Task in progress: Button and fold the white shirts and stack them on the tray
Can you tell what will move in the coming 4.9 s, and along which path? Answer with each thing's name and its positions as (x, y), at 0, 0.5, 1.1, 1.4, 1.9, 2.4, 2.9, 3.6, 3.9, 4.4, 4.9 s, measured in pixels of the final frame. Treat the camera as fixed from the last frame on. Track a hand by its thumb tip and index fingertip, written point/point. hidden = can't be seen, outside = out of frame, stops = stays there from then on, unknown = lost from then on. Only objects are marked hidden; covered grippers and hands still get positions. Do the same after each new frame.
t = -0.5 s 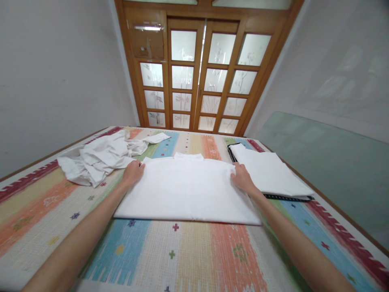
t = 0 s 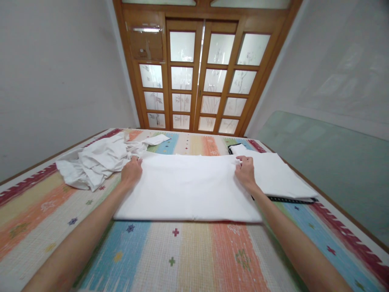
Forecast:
left hand: (140, 160)/(138, 161) (145, 165)/(140, 166) (139, 174)/(134, 170) (134, 192)/(128, 187) (128, 210)/(124, 200) (133, 199)/(129, 191) (191, 213)/(193, 195) (167, 194)/(166, 182) (184, 183)/(187, 175) (156, 169)/(155, 164) (171, 169)/(169, 165)
right hand: (239, 166)/(235, 159) (233, 173)/(226, 172) (240, 183)/(239, 175) (249, 207)/(248, 193) (254, 209)/(251, 199) (247, 206)/(243, 200) (197, 212)/(195, 194) (210, 201)/(211, 188) (187, 183)/(184, 174) (220, 171)/(227, 166) (206, 168)/(209, 163)

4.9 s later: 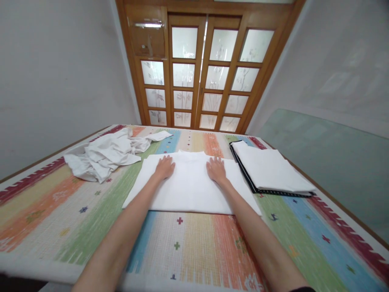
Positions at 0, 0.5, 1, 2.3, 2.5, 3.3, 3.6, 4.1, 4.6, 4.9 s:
left hand: (174, 163)/(172, 159) (183, 163)/(181, 157) (165, 162)/(162, 157) (191, 165)/(184, 156) (191, 164)/(184, 155) (189, 161)/(184, 153) (180, 163)/(176, 156) (151, 162)/(146, 157) (147, 163)/(147, 167) (147, 161)/(146, 164)
right hand: (208, 163)/(211, 158) (204, 164)/(207, 158) (221, 164)/(230, 160) unknown

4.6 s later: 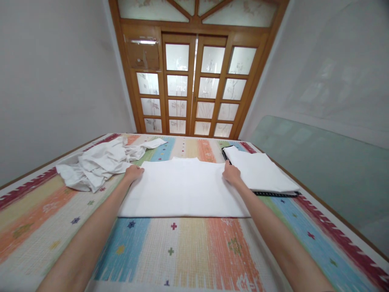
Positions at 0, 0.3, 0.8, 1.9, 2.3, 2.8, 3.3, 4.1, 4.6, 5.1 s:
left hand: (142, 170)/(141, 174) (142, 169)/(141, 171) (143, 169)/(140, 170) (161, 178)/(158, 171) (151, 188)/(151, 179) (169, 201)/(167, 187) (164, 203)/(164, 186) (194, 209)/(190, 188) (187, 211)/(193, 194) (161, 197)/(176, 190)
right hand: (225, 172)/(227, 163) (228, 172)/(227, 163) (230, 172)/(227, 166) (215, 181)/(223, 174) (221, 198)/(223, 185) (204, 206)/(203, 191) (204, 198)/(204, 183) (179, 174)/(180, 167) (183, 164)/(184, 159) (200, 171)/(203, 162)

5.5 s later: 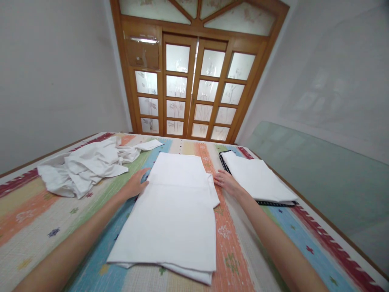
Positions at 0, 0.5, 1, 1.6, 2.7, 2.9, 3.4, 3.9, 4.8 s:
white collared shirt, folded: (177, 200) (175, 197) (176, 198) (177, 198) (183, 201) (183, 204) (183, 204) (184, 205) (185, 202)
left hand: (149, 181)/(151, 169) (157, 183)/(155, 172) (155, 183)/(153, 177) (154, 175)/(148, 170) unknown
right hand: (214, 176)/(216, 171) (205, 187)/(203, 173) (204, 183)/(203, 176) (208, 173)/(209, 170) (213, 173)/(214, 173) (212, 180)/(210, 177) (216, 180)/(219, 175) (213, 183)/(217, 173) (213, 186)/(218, 174)

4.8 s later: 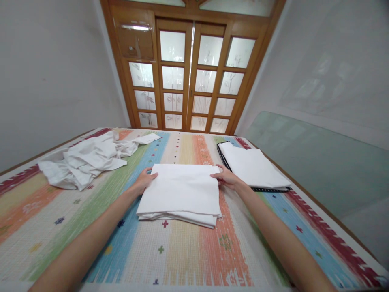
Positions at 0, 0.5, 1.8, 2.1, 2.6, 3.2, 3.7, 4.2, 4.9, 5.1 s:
white collared shirt, folded: (182, 191) (182, 191) (182, 193) (182, 193) (182, 193) (182, 191) (189, 189) (194, 190) (204, 181) (221, 166)
left hand: (161, 173)/(155, 169) (159, 181)/(149, 171) (179, 188)/(180, 177) (179, 190)/(180, 177) (180, 181)/(180, 171) (167, 168)/(168, 168) (159, 196)/(158, 200) (170, 185)/(168, 183) (189, 181)/(188, 175) (203, 168)/(201, 161)
right hand: (209, 175)/(215, 164) (210, 188)/(220, 165) (184, 186)/(184, 174) (195, 177)/(199, 166) (187, 187)/(187, 175) (195, 219)/(184, 210) (221, 192)/(219, 190) unknown

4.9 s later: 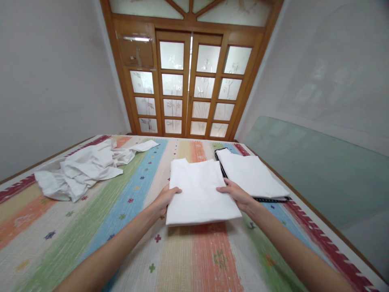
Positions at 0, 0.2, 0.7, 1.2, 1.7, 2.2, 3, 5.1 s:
white collared shirt, folded: (199, 192) (216, 177) (255, 158) (251, 172) stops
crumpled white shirt: (87, 167) (87, 167) (87, 167) (87, 167) (87, 167) (87, 167) (89, 166) (155, 201)
left hand: (184, 192)/(183, 185) (198, 179)/(197, 171) (238, 162)/(233, 155) (232, 173)/(230, 173) (237, 180)/(232, 168) (214, 191)/(214, 181) (99, 168)/(97, 166) (133, 168)/(124, 156)
right hand: (216, 190)/(215, 181) (232, 176)/(230, 167) (270, 162)/(269, 155) (265, 174)/(268, 170) (267, 173)/(268, 164) (240, 168)/(242, 162) (222, 173)/(224, 163) (148, 226)/(148, 221)

